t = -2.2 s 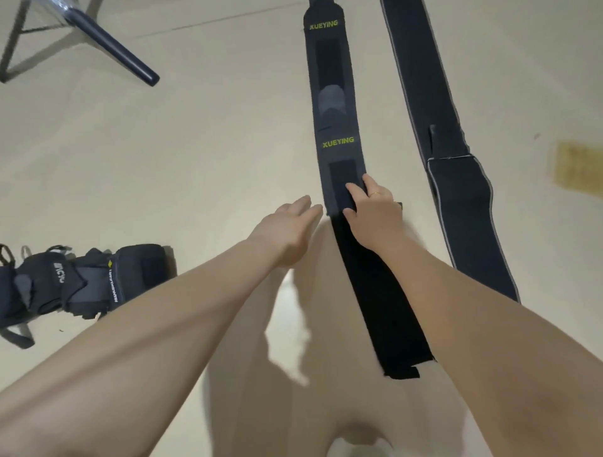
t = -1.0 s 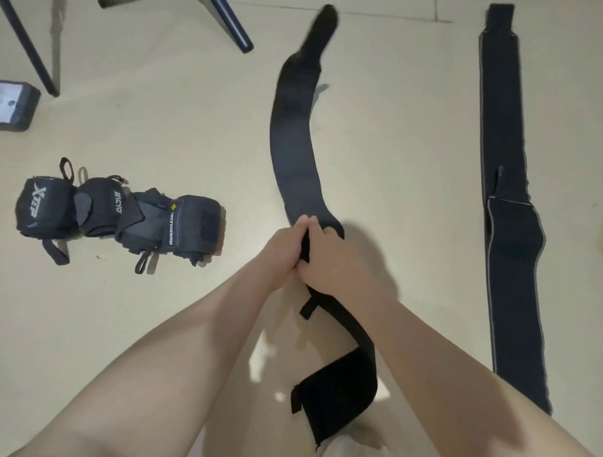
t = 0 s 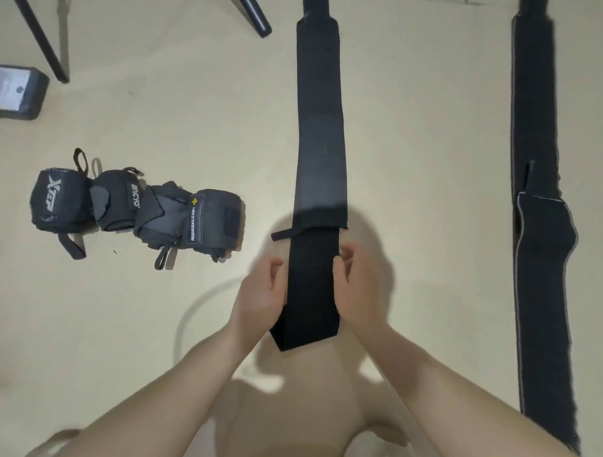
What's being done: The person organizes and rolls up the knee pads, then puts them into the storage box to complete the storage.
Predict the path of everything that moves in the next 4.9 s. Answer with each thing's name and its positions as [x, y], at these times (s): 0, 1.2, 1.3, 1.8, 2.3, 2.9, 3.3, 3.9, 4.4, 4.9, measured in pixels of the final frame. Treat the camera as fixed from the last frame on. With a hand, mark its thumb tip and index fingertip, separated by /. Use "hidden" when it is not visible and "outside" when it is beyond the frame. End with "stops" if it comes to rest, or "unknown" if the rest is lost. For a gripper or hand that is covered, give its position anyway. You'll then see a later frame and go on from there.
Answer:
black XUEYING wrap with yellow lettering: [319, 193] [321, 215] [322, 214] [322, 211] [321, 214] [322, 213] [323, 213] [321, 213] [322, 209] [323, 207]
left hand: [282, 265]/[287, 267] [298, 354]/[299, 341] [308, 363]/[310, 367] [323, 374]/[316, 354] [322, 354]/[323, 341] [298, 398]/[304, 389] [306, 362]/[309, 357] [308, 372]/[304, 366] [305, 331]/[301, 333] [301, 316]/[298, 315]
right hand: [339, 255]/[339, 245] [331, 406]/[330, 373] [332, 383]/[333, 372] [343, 359]/[336, 364] [340, 368]/[339, 354] [332, 393]/[333, 384] [346, 381]/[342, 383] [339, 366]/[338, 365] [344, 353]/[340, 361] [336, 329]/[339, 340]

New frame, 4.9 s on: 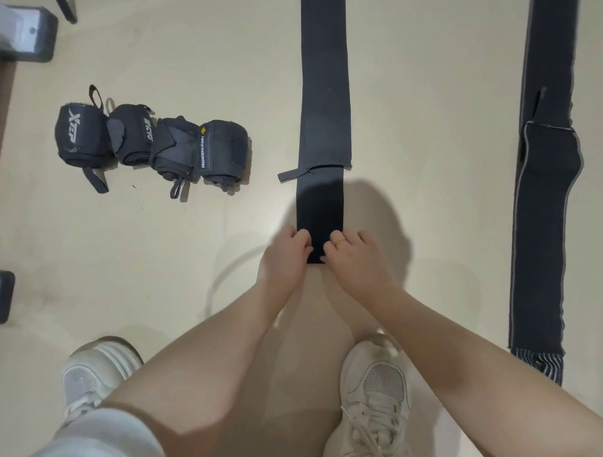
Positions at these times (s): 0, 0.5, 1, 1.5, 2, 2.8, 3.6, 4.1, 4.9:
black XUEYING wrap with yellow lettering: [325, 137] [325, 133] [324, 130] [328, 138] [328, 136] [327, 130] [325, 121] [323, 120] [324, 151]
left hand: [305, 242]/[303, 242] [303, 231]/[305, 223] [300, 221]/[300, 226] [304, 235]/[301, 226] [310, 230]/[305, 234] [303, 205]/[305, 206] [307, 185]/[309, 190] [307, 184]/[311, 178] [306, 237]/[306, 216]
right hand: [337, 253]/[340, 264] [330, 234]/[336, 223] [340, 233]/[334, 234] [330, 242]/[334, 238] [329, 234]/[327, 223] [338, 210]/[335, 222] [330, 203]/[333, 207] [331, 188]/[333, 183] [319, 219]/[320, 209]

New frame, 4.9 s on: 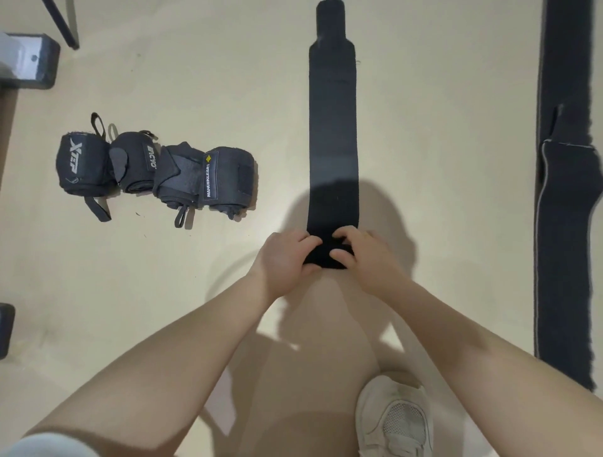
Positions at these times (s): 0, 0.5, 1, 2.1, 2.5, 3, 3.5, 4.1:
black XUEYING wrap with yellow lettering: [334, 174] [334, 179] [341, 167] [287, 174] [114, 111] [107, 178] [181, 201] [216, 204]
left hand: [316, 265]/[316, 242] [323, 245]/[304, 225] [314, 224]/[317, 233] [288, 176]/[289, 182] [124, 143]/[107, 51] [80, 200]/[78, 134] [173, 194]/[157, 150] [216, 191]/[211, 145]
right hand: [330, 246]/[330, 234] [351, 264]/[349, 247] [334, 211]/[339, 205] [264, 218]/[297, 186] [188, 108]/[165, 42] [152, 179]/[163, 172] [200, 200]/[211, 204] [233, 226]/[244, 231]

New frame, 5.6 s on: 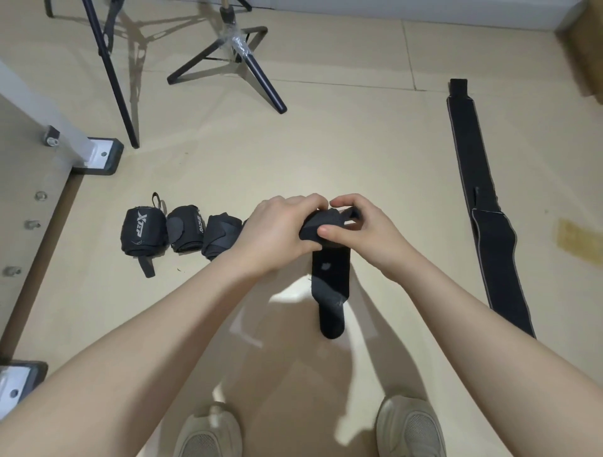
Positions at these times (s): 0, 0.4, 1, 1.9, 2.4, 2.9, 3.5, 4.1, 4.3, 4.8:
black XUEYING wrap with yellow lettering: [327, 234] [310, 225] [297, 237] [301, 239] [296, 246] [301, 242] [294, 238] [301, 235] [300, 231] [296, 235]
left hand: [324, 239]/[323, 206] [309, 208]/[295, 207] [289, 229]/[290, 215] [293, 244]/[299, 226] [293, 249]/[292, 216] [289, 221]/[306, 238] [289, 240]/[293, 221] [279, 222]/[296, 218] [279, 223]/[296, 217] [288, 248]/[289, 216]
right hand: [316, 229]/[325, 206] [327, 204]/[319, 213] [310, 243]/[314, 213] [308, 246]/[312, 212] [303, 231]/[302, 226] [302, 251]/[310, 220] [315, 230]/[305, 213] [320, 228]/[327, 212] [317, 222]/[319, 205] [313, 217]/[321, 216]

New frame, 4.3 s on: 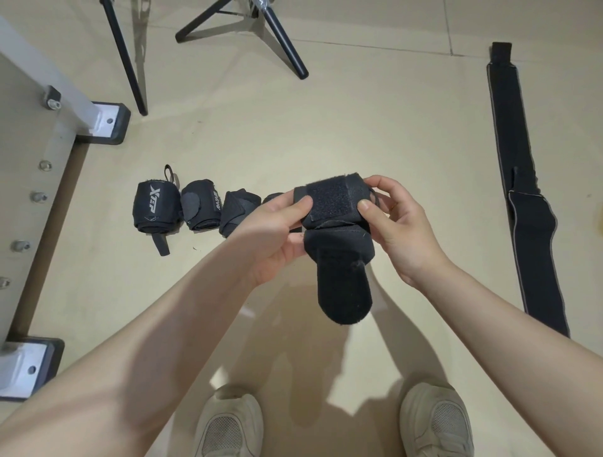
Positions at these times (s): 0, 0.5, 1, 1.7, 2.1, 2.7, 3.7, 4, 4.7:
black XUEYING wrap with yellow lettering: [335, 212] [331, 216] [320, 221] [345, 260] [339, 266] [323, 251] [342, 223] [321, 224] [316, 217]
left hand: [313, 202]/[331, 196] [322, 230]/[323, 194] [312, 219]/[315, 210] [338, 263]/[337, 242] [330, 265]/[334, 253] [313, 239]/[317, 239] [310, 231]/[306, 198] [276, 239]/[291, 210] [381, 234]/[375, 233]
right hand: [355, 202]/[358, 183] [351, 197]/[361, 195] [371, 227]/[350, 203] [359, 256]/[368, 256] [353, 244]/[353, 238] [321, 267]/[323, 243] [338, 217]/[347, 226] [320, 218]/[333, 228] [465, 232]/[467, 223]

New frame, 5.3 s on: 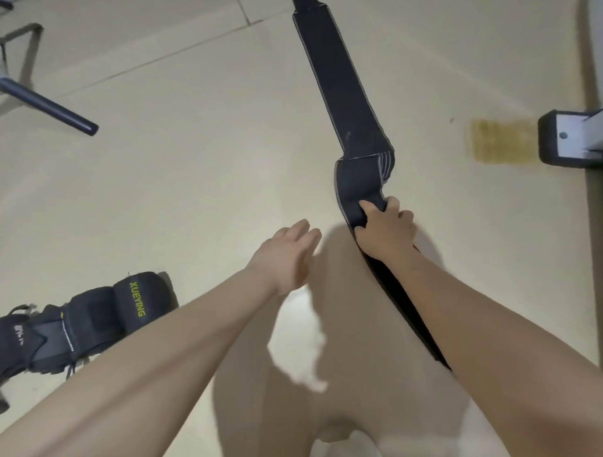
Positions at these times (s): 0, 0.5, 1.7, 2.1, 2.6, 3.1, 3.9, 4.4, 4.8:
black white-edged wrap with striped end: [388, 254] [291, 260] [204, 308] [209, 315] [215, 306] [245, 292] [237, 283] [231, 285] [237, 296]
black white-edged wrap with thumb loop: [340, 85] [339, 94] [261, 122] stops
left hand: [298, 260]/[313, 233] [279, 249]/[278, 221] [162, 307]/[181, 257] [185, 317]/[194, 309] [188, 298]/[197, 300] [236, 259]/[227, 228] [235, 210]/[232, 188] [224, 352]/[237, 344] [226, 392]/[237, 359]
right hand: [362, 223]/[364, 200] [336, 201]/[333, 192] [219, 258]/[211, 266] [232, 240]/[223, 234] [225, 242]/[234, 222] [251, 207]/[254, 210] [279, 241]/[274, 234] [258, 402]/[253, 380] [243, 382]/[248, 374]

